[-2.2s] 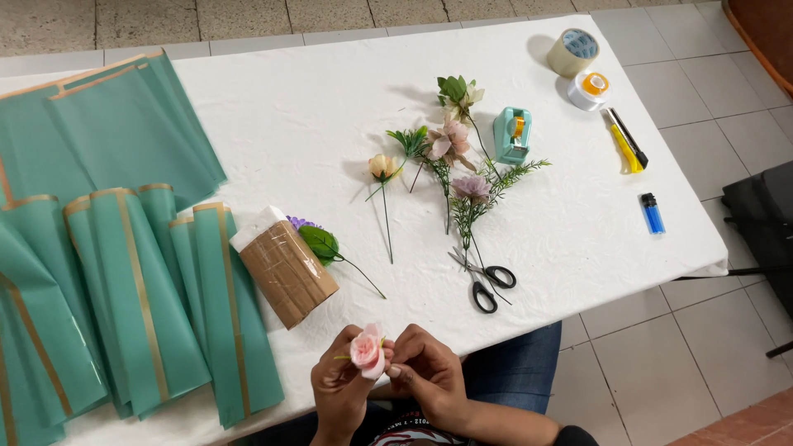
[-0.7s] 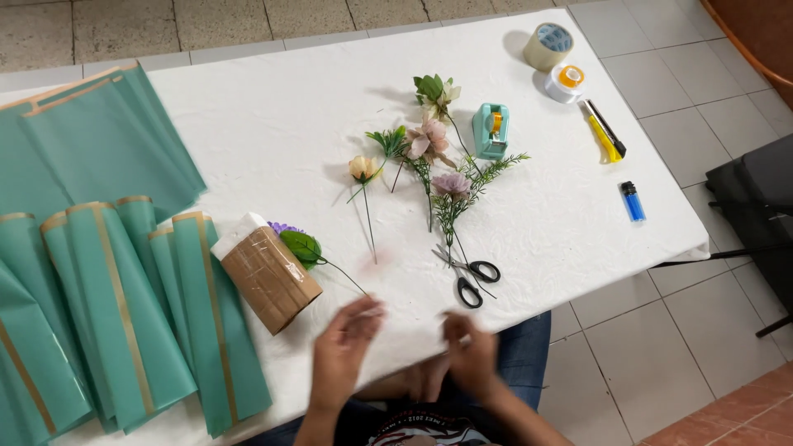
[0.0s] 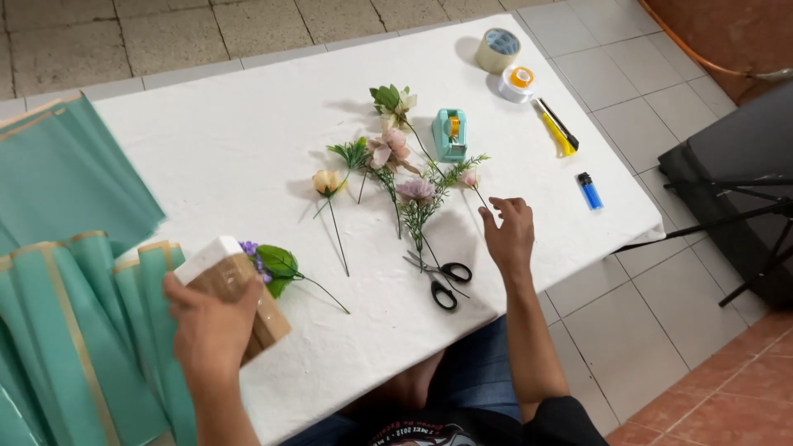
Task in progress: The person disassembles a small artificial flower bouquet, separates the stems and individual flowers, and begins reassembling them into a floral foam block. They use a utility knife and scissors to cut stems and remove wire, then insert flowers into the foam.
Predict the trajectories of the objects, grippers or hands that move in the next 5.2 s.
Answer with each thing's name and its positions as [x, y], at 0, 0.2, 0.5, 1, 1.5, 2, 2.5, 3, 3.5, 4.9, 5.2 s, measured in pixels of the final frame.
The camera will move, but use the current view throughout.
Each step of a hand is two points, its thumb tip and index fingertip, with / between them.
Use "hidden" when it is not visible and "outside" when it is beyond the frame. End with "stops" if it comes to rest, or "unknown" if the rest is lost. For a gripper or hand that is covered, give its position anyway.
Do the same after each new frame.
small pink rose on wire stem: [471, 181] [471, 181] [469, 179] [462, 209] [400, 342] [399, 304] [395, 308] [391, 324] [388, 326] [386, 329] [404, 333]
white foam block wrapped in cardboard: [235, 297] [212, 333] [326, 343] [273, 323] [267, 319] stops
left hand: [259, 279]/[165, 276] [285, 352]/[133, 337] [353, 386]/[258, 314] [302, 336]/[225, 288] [415, 341]/[402, 311] [389, 324]/[371, 303] [377, 317]/[378, 304] [391, 340]/[373, 326] [376, 337]/[362, 335] [387, 322]/[388, 312] [398, 337]/[388, 307]
right hand: [482, 210]/[487, 205] [445, 238]/[443, 238] [460, 221]/[464, 220] [461, 214]/[462, 215] [406, 340]/[406, 318] [403, 314]/[405, 308] [388, 316]/[388, 315] [400, 327]/[402, 316] [403, 321]/[406, 314] [388, 321]/[386, 316] [407, 312]/[401, 309]

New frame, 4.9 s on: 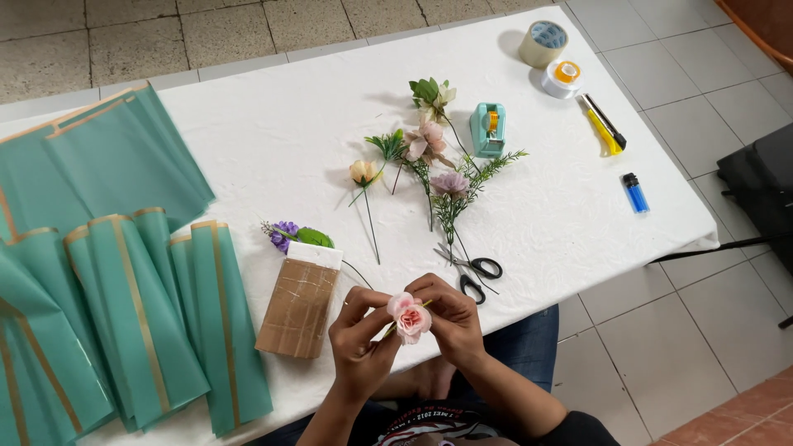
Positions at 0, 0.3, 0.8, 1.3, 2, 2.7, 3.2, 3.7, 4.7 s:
small pink rose on wire stem: [409, 317] [427, 321] [423, 331] [539, 221] [518, 219] stops
white foam block wrapped in cardboard: [300, 301] [300, 301] [300, 301] [304, 288] [269, 340] [381, 310] [383, 294] [379, 299] [377, 298]
purple flower stem with green leaves: [299, 235] [299, 235] [299, 235] [299, 235] [298, 264] [409, 273] [534, 234] [502, 270] [445, 283]
left hand: [411, 312]/[412, 302] [421, 327]/[413, 297] [424, 355]/[404, 319] [344, 312]/[271, 269] [306, 366]/[196, 332] [386, 334]/[373, 280] [398, 314]/[374, 268] [400, 319]/[387, 282] [402, 318]/[388, 283]
right hand: [412, 311]/[410, 307] [431, 305]/[425, 301] [430, 318]/[423, 308] [570, 216]/[563, 214] [351, 262]/[354, 264] [419, 277]/[421, 261] [458, 253]/[456, 248] [420, 264]/[416, 260] [399, 276]/[393, 275]

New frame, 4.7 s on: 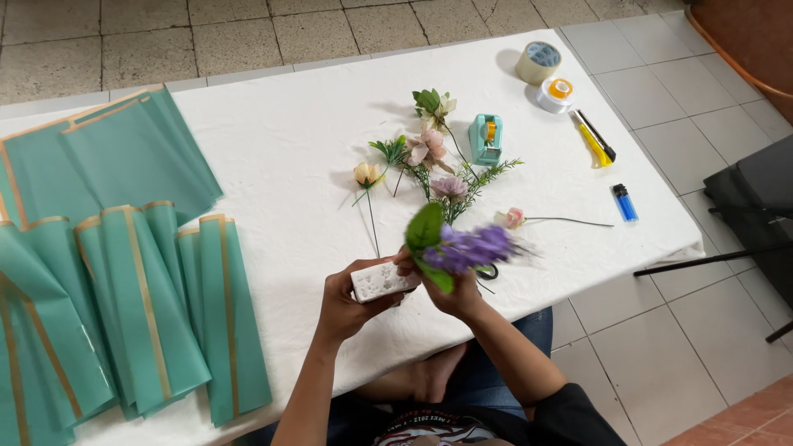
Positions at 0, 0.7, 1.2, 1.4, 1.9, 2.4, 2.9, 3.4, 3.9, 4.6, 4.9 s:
purple flower stem with green leaves: [456, 249] [451, 260] [437, 260] [431, 260] [420, 252] [432, 248] [426, 248] [429, 251] [431, 257] [421, 258] [428, 260]
right hand: [406, 262]/[400, 260] [420, 263]/[420, 236] [415, 267]/[408, 256] [411, 267]/[412, 266] [411, 278]/[408, 265] [430, 275]/[429, 273] [414, 282]/[408, 258] [411, 274]/[410, 254] [406, 283]/[415, 274] [419, 272]/[421, 274] [418, 272]/[423, 281]

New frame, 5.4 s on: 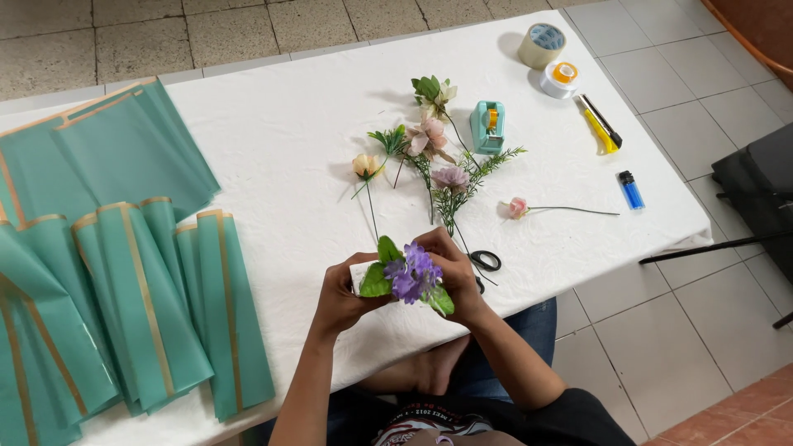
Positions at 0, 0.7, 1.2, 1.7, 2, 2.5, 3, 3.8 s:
white foam block wrapped in cardboard: [362, 278] [385, 281] [386, 281] [378, 285] [351, 271] [330, 264] [355, 240] [365, 248]
purple flower stem with green leaves: [408, 274] [443, 261] [457, 244] [425, 261] [374, 220] [335, 204] [390, 192] [408, 207]
mauve flower on wire stem: [450, 177] [450, 177] [450, 177] [450, 177] [461, 171] [418, 190] [434, 186] [527, 284]
green fern-like sprig: [475, 177] [475, 177] [475, 177] [475, 177] [484, 166] [434, 192] stops
left hand: [399, 296]/[390, 264] [405, 302]/[395, 265] [401, 299]/[394, 261] [397, 303]/[387, 263] [371, 283]/[347, 254] [348, 271]/[318, 248] [376, 255]/[351, 224] [383, 261]/[362, 227]
right hand: [404, 272]/[414, 274] [419, 262]/[426, 270] [425, 263]/[419, 252] [453, 230]/[455, 225] [449, 219]/[457, 224] [463, 220]/[465, 212] [456, 236]/[458, 235] [418, 264]/[422, 256]

